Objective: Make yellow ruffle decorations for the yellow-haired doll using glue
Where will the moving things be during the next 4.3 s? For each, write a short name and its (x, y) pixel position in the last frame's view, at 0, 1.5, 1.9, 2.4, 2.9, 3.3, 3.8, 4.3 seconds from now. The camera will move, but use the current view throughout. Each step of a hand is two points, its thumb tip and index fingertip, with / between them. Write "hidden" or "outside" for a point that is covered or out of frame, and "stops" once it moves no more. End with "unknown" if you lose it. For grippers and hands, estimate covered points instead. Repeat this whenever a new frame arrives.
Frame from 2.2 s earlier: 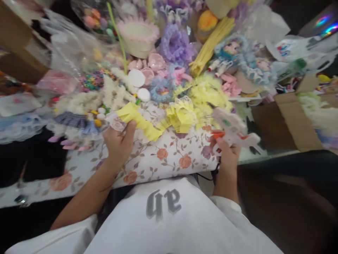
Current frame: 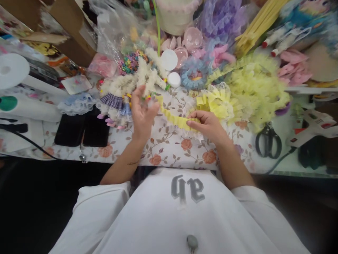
left hand: (158, 103)/(150, 86) (178, 121)/(177, 123) (177, 122)/(177, 123) (178, 122)/(178, 123) (179, 124)/(179, 123) (180, 124)/(179, 123) (178, 125)/(178, 125) (179, 125)/(178, 126)
right hand: (186, 122)/(188, 123) (183, 121)/(183, 123) (183, 121)/(183, 123) (182, 122)/(182, 123) (181, 122)/(182, 123) (181, 123)/(182, 124) (180, 124)/(181, 125) (180, 124)/(180, 125)

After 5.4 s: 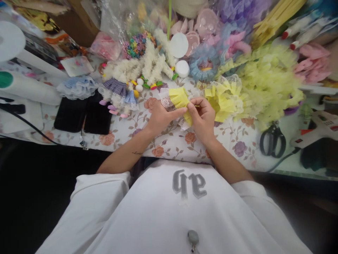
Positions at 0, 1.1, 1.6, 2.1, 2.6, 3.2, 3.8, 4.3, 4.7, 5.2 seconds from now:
yellow pleated ribbon with white lace trim: (182, 99) (182, 101) (183, 100) (185, 101) (185, 101) (191, 99) (189, 99) stops
left hand: (188, 108)/(186, 103) (186, 109)/(182, 104) (190, 110)/(186, 105) (191, 113)/(185, 106) (186, 108)/(179, 113) (190, 113)/(186, 105) (188, 107)/(183, 107) (186, 108)/(181, 110) (184, 108)/(178, 109) (188, 110)/(169, 100)

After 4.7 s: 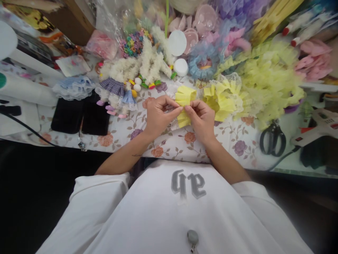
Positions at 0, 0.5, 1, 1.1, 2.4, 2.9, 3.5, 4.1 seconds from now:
yellow pleated ribbon with white lace trim: (185, 99) (185, 100) (187, 99) (187, 98) (197, 97) (192, 100) (190, 98) (193, 99)
left hand: (183, 107)/(177, 109) (186, 110)/(167, 100) (188, 111)/(173, 97) (191, 116)/(176, 95) (201, 105)/(190, 92) (196, 111)/(184, 90) (193, 107)/(179, 89) (194, 106)/(178, 93)
right hand: (185, 105)/(187, 110) (185, 106)/(185, 109) (187, 106)/(188, 111) (187, 106)/(188, 111) (199, 103)/(200, 108) (193, 105)/(196, 111) (190, 105)/(192, 110) (191, 107)/(195, 111)

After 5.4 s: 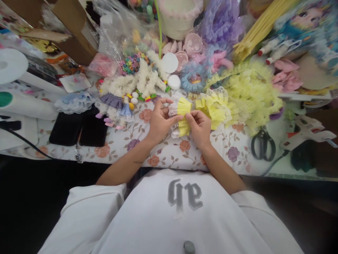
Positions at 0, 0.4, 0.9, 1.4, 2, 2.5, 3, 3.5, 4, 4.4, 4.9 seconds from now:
yellow pleated ribbon with white lace trim: (184, 111) (185, 111) (177, 112) (188, 121) (187, 107) (185, 105) (200, 109) (198, 111) (193, 110) (186, 113) (191, 119)
left hand: (187, 117)/(172, 104) (186, 117)/(172, 104) (174, 107)/(160, 89) (177, 112)/(172, 97) (150, 94)/(140, 81) (126, 85)/(114, 72) (132, 88)/(122, 75) (142, 90)/(136, 79) (158, 102)/(168, 86) (151, 99)/(158, 76) (176, 113)/(170, 93)
right hand: (186, 113)/(188, 118) (187, 113)/(189, 119) (177, 125)/(178, 114) (195, 121)/(195, 112) (203, 120)/(206, 107) (202, 129)/(204, 119) (256, 95)/(254, 92) (205, 146)/(198, 138) (191, 116)/(199, 94) (182, 115)/(185, 114) (191, 119)/(196, 119)

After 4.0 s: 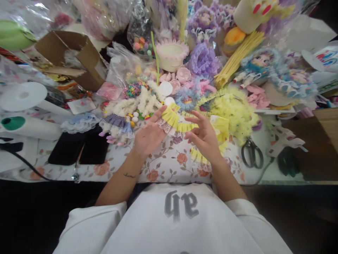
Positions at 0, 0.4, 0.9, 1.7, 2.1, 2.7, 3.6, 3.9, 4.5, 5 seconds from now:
yellow pleated ribbon with white lace trim: (187, 126) (182, 129) (186, 134) (185, 131) (184, 131) (185, 128) (195, 130) stops
white hot glue gun: (285, 139) (285, 139) (285, 139) (285, 139) (285, 139) (285, 139) (285, 139) (285, 139) (286, 138) (272, 134)
left hand: (159, 122)/(166, 108) (153, 120)/(158, 101) (173, 129)/(168, 113) (166, 119)/(168, 116) (171, 129)/(167, 117) (173, 127)/(168, 119) (172, 126)/(170, 125) (170, 125)/(168, 123) stops
right hand: (186, 131)/(191, 113) (179, 131)/(181, 130) (187, 133)/(190, 134) (187, 129)/(190, 130) (186, 129)/(190, 129) (179, 131)/(179, 127) (226, 121)/(221, 118) unknown

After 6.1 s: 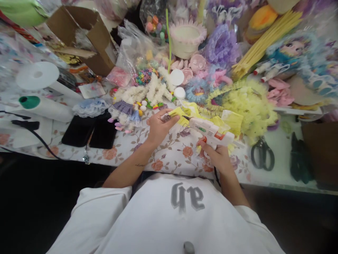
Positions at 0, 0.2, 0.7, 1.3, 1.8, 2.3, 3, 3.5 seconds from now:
yellow pleated ribbon with white lace trim: (201, 114) (201, 114) (201, 114) (202, 114) (197, 120) (206, 121) (204, 123) (208, 120)
white hot glue gun: (211, 132) (211, 132) (213, 131) (211, 131) (229, 130) (312, 142) stops
left hand: (179, 116)/(176, 114) (180, 117)/(177, 113) (180, 117)/(177, 114) (180, 117)/(177, 114) (181, 116)/(175, 113) (183, 114)/(173, 108) (182, 118)/(177, 115) (187, 125)/(184, 124)
right hand: (200, 142)/(199, 145) (200, 143)/(200, 146) (201, 142)/(201, 146) (200, 141)/(198, 141) (213, 141)/(210, 138) (288, 142)/(293, 147) (212, 132)/(215, 118) (191, 124)/(191, 126)

